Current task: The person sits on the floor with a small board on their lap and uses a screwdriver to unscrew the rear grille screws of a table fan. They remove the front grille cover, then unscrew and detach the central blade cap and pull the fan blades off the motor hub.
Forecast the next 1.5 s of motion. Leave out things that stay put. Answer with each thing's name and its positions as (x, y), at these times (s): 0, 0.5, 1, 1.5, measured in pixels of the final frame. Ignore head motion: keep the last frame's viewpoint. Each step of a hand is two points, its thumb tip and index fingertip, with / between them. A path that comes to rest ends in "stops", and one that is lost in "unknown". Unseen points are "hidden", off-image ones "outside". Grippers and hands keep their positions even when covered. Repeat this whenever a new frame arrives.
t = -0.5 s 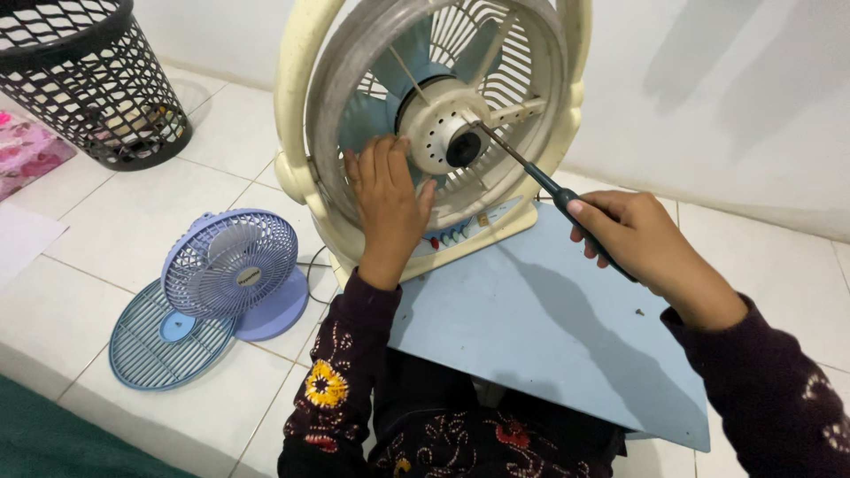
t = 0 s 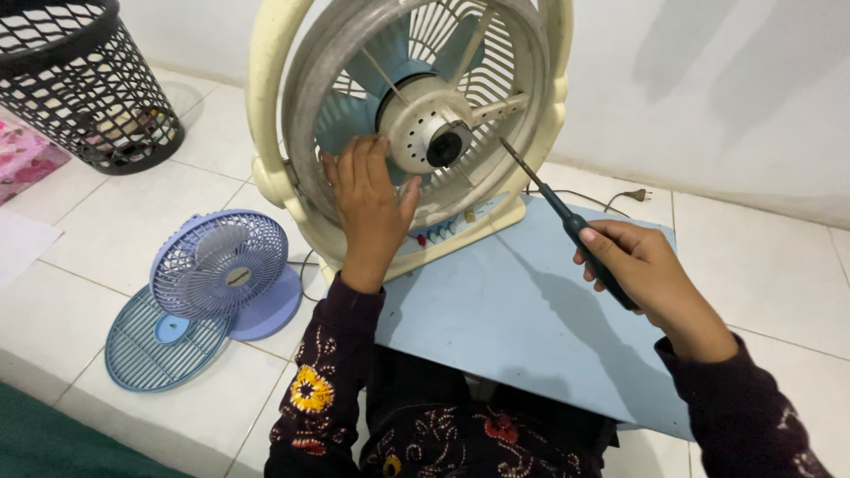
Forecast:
dark green-handled screwdriver: (568, 222) (538, 179) (528, 167) (515, 165)
left hand: (417, 182)/(385, 141) (441, 181)/(421, 129) (445, 168)/(442, 131) (443, 169)/(438, 127)
right hand: (584, 234)/(574, 245) (507, 205)/(502, 194) (489, 189)/(493, 158) (479, 188)/(486, 162)

